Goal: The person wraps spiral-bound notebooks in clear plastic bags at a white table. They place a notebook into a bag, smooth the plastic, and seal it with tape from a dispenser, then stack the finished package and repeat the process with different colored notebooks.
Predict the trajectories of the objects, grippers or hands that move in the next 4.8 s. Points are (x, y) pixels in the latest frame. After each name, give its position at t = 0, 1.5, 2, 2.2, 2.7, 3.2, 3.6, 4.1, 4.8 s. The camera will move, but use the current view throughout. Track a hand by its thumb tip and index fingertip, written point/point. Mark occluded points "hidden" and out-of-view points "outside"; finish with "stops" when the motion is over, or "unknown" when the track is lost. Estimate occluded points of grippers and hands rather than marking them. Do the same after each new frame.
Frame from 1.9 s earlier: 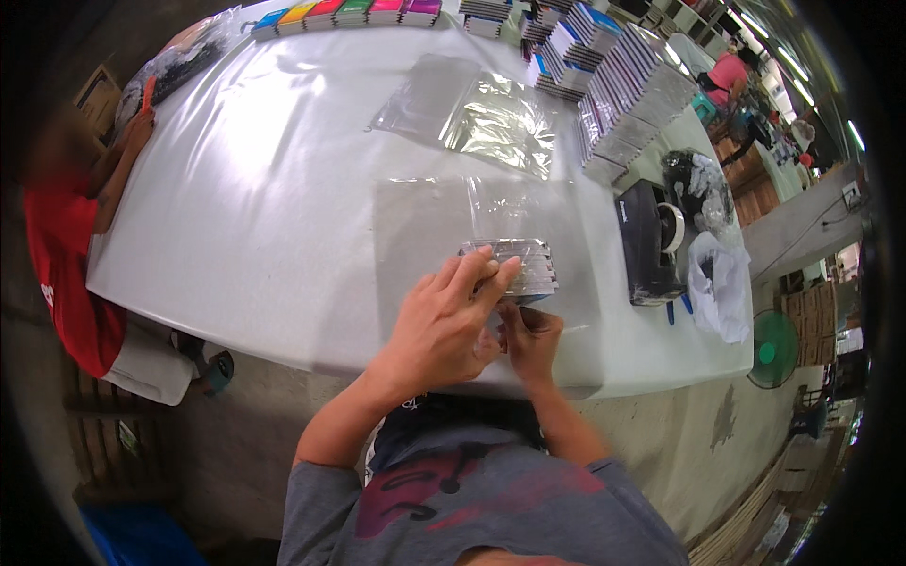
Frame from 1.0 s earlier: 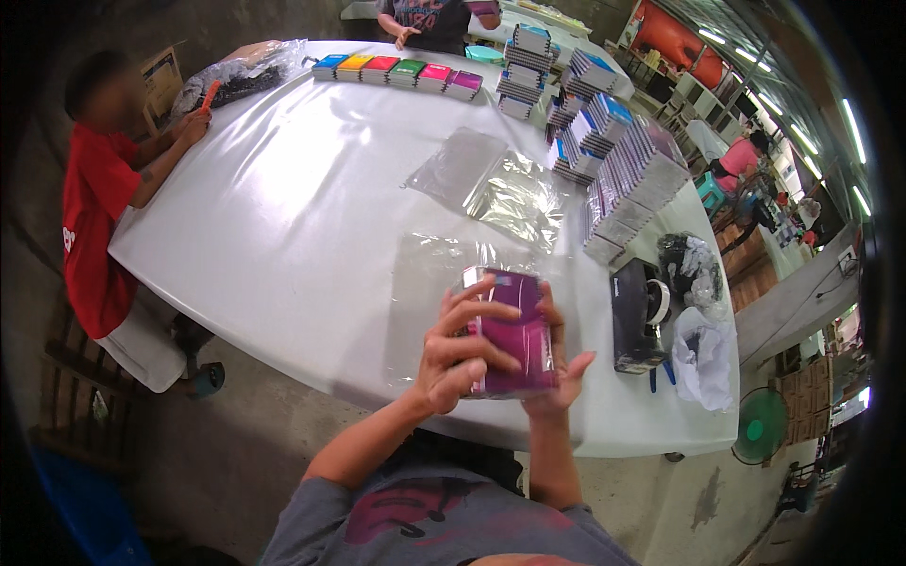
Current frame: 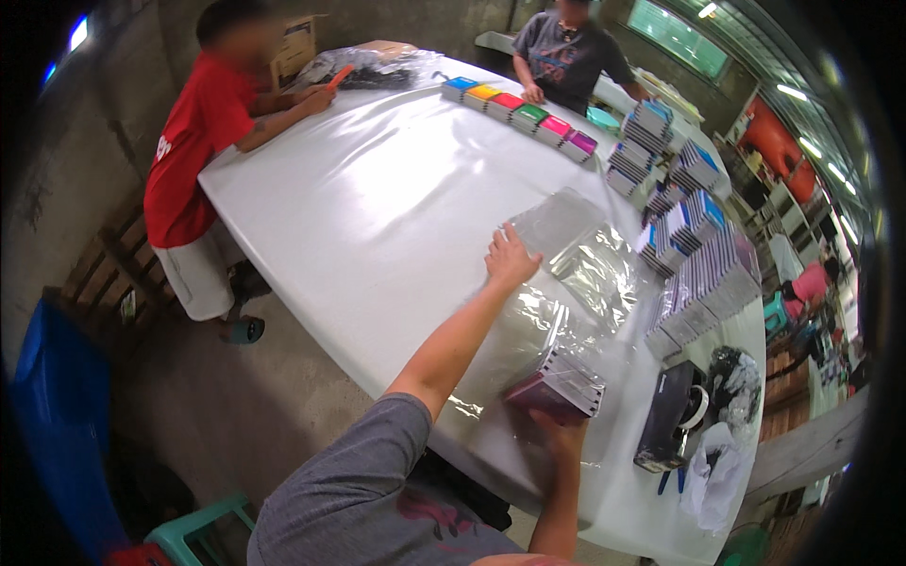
wrapped purple notebook bundle: (558, 389) (565, 395) (606, 266) (576, 258) (571, 259) stops
pile of clear plastic bags: (573, 255) (471, 214) (471, 214) (471, 214) (458, 211) (418, 200) stops
clear plastic wrapping sheet: (517, 347) (534, 357) (535, 371) (532, 367) (513, 370) (513, 370) (567, 391) (572, 390) (585, 369)
left hand: (540, 258)/(501, 224) (538, 327)/(540, 310) (528, 374)/(543, 341) (525, 360)/(540, 323) (462, 244)/(453, 222) (513, 296)/(512, 265) (543, 423)/(565, 392) (551, 468)/(569, 421) unknown
right hand: (528, 417)/(549, 391) (538, 417)/(565, 389) (621, 266)/(623, 264) (590, 250)/(590, 253) (578, 265)/(594, 265) (571, 335)/(608, 301) (590, 372)/(607, 345) (634, 364)/(661, 351) (681, 327)/(692, 340)

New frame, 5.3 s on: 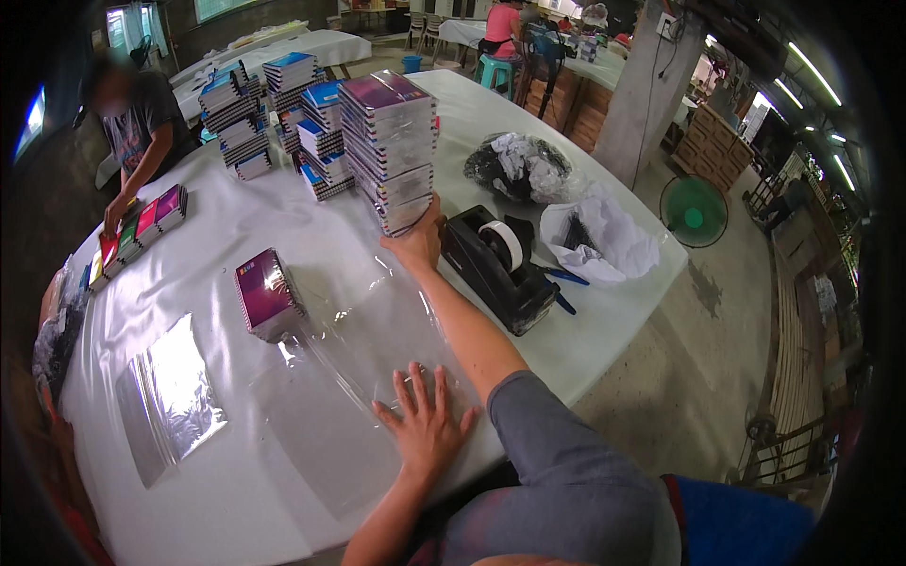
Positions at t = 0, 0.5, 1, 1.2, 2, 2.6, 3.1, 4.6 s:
tall stack of wrapped notebooks: (389, 153) (365, 167) (357, 166) (315, 182) (268, 208) (261, 221) (240, 240) (240, 240)
left hand: (473, 410)/(437, 370) (478, 403)/(439, 365) (484, 396)/(444, 360) (486, 396)/(445, 360) (156, 285)/(162, 281) (201, 159)/(220, 164) (180, 230)/(213, 244) (336, 412)/(286, 363)
right hand: (384, 240)/(437, 194) (373, 257)/(417, 203) (361, 259)/(406, 205) (331, 274)/(372, 215) (302, 293)/(333, 238) (309, 138)/(281, 143) (337, 163)/(301, 169) (332, 335)/(317, 269)

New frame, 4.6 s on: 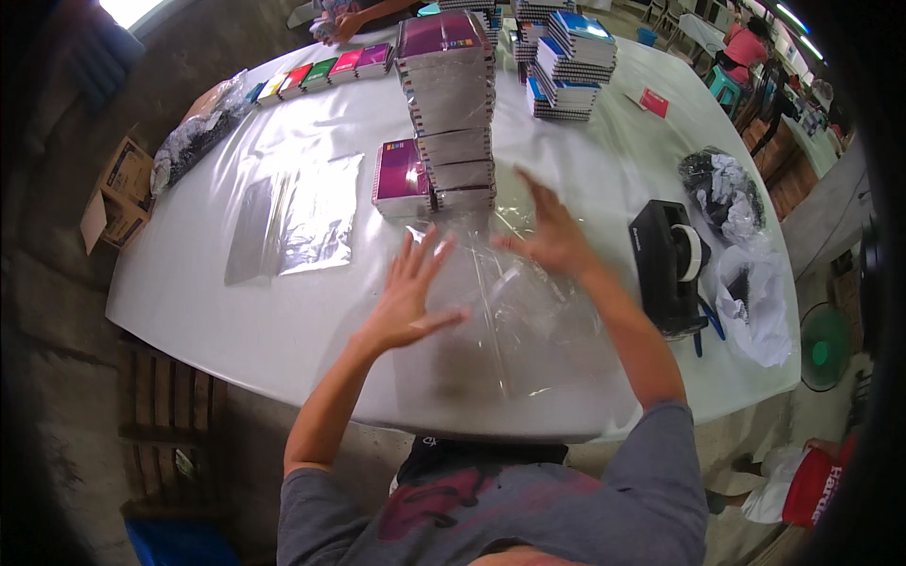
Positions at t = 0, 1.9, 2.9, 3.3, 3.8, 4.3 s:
blue spiral notebook bundle: (582, 34) (606, 35) (568, 230) (500, 302) (515, 286) (498, 300)
left hand: (465, 306)/(446, 238) (532, 380)/(557, 313) (560, 363)/(589, 332) (536, 423)/(546, 374) (536, 323)/(480, 243) (524, 339)/(462, 269)
right hand: (502, 238)/(519, 173) (614, 28)/(616, 40) (611, 206)/(585, 177) (536, 317)/(498, 255) (519, 328)/(546, 220) (501, 333)/(511, 277)

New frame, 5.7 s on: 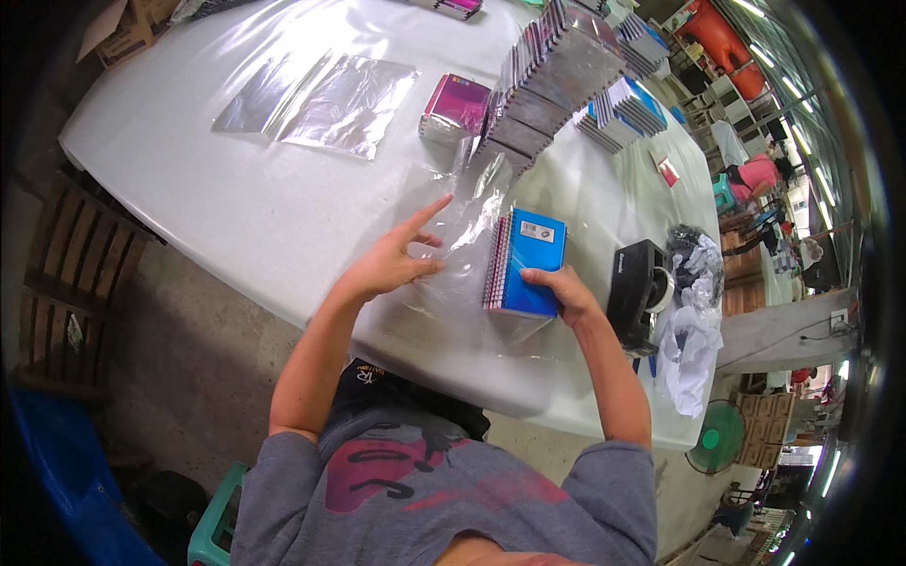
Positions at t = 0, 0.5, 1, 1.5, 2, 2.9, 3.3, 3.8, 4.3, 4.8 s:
blue spiral notebook bundle: (525, 263) (545, 256) (501, 252) (496, 247) (502, 245) (496, 253) (499, 251) stops
clear plastic wrapping sheet: (474, 255) (469, 265) (491, 270) (507, 271) (518, 277) (517, 262) (521, 273) (526, 270) (521, 268) (513, 265)
left hand: (444, 265)/(450, 205) (417, 283)/(424, 211) (437, 292)/(449, 205) (483, 298)/(499, 211) (531, 314)/(498, 199) (492, 154)/(497, 134) (492, 275)/(502, 241) (497, 278)/(507, 238) (499, 279)/(512, 240) (496, 278)/(519, 237)
right hand: (521, 272)/(521, 259) (544, 261)/(539, 251) (489, 257)/(489, 254) (486, 254)/(488, 257) (504, 240)/(528, 245) (498, 262)/(538, 231) (502, 259)/(537, 229) (545, 304)/(582, 293) (544, 307)/(569, 291) (540, 293)/(578, 245)

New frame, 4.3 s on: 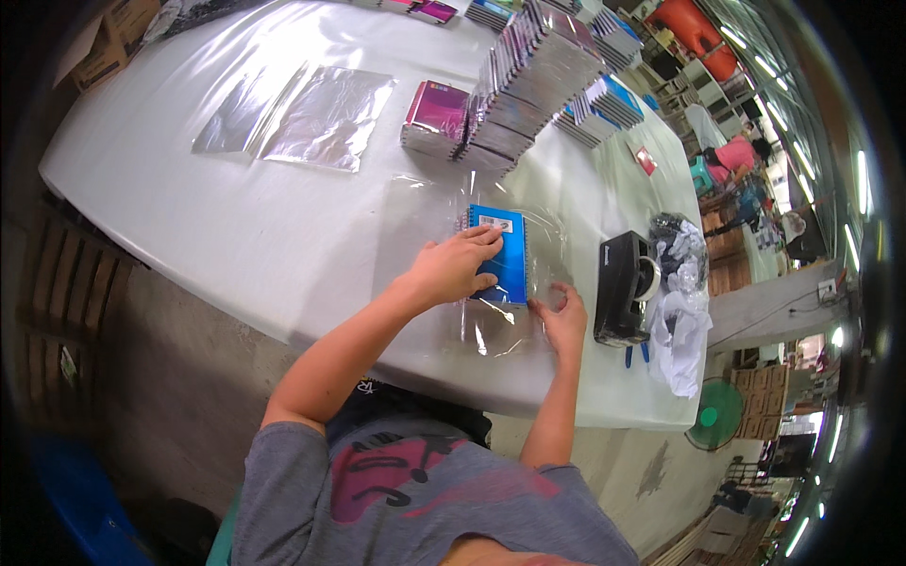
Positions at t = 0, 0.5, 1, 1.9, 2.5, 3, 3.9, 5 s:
clear plastic wrapping sheet: (510, 269) (503, 267) (493, 267) stops
left hand: (490, 282)/(500, 242) (487, 282)/(507, 240) (488, 279)/(517, 242) (490, 285)/(507, 256) (502, 297)/(498, 233) (502, 300)/(495, 239) (479, 269)/(483, 224) (474, 267)/(481, 226)
right hand: (535, 305)/(558, 287) (532, 292)/(565, 243) (557, 281)/(590, 235) (521, 262)/(486, 223) (510, 265)/(508, 254) (497, 270)/(493, 251) (482, 314)/(480, 231) (659, 332)/(652, 328)

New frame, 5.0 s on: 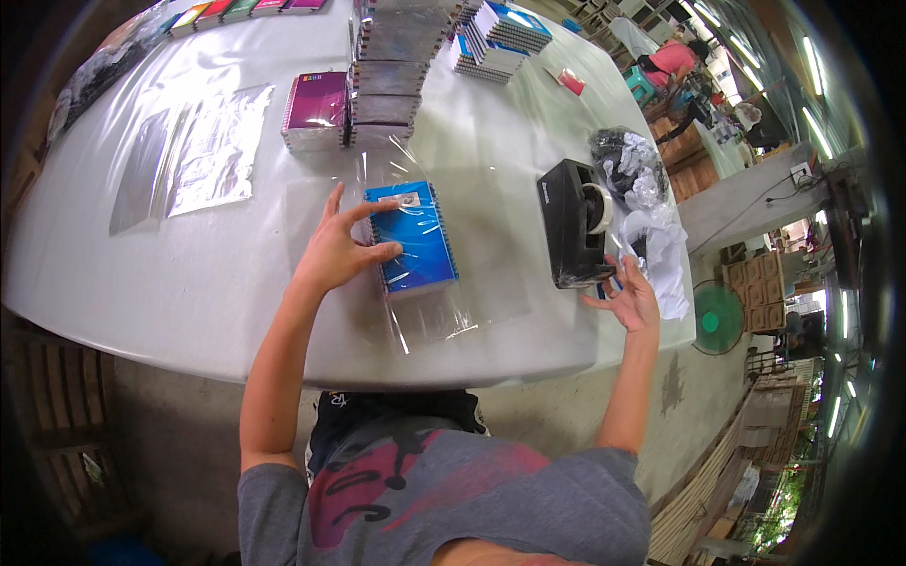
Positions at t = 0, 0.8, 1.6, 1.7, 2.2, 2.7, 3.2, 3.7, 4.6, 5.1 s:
blue spiral notebook bundle: (411, 238) (410, 236) (413, 237) (414, 235) (415, 241) (410, 254) (406, 257) stops
left hand: (394, 252)/(391, 206) (395, 251)/(390, 205) (396, 253)/(388, 200) (402, 250)/(379, 195) (446, 286)/(348, 203) (413, 292)/(373, 253) (395, 304)/(420, 273) (380, 248)/(381, 166) (386, 334)/(410, 250) (358, 317)/(409, 257)
right hand: (628, 261)/(619, 258) (549, 254)/(560, 209) (398, 236)/(408, 143) (419, 230)/(439, 146) (416, 280)/(495, 176) (412, 301)/(463, 222) (433, 300)/(435, 257) (434, 286)/(423, 265) (444, 302)/(443, 270) (602, 256)/(595, 262)

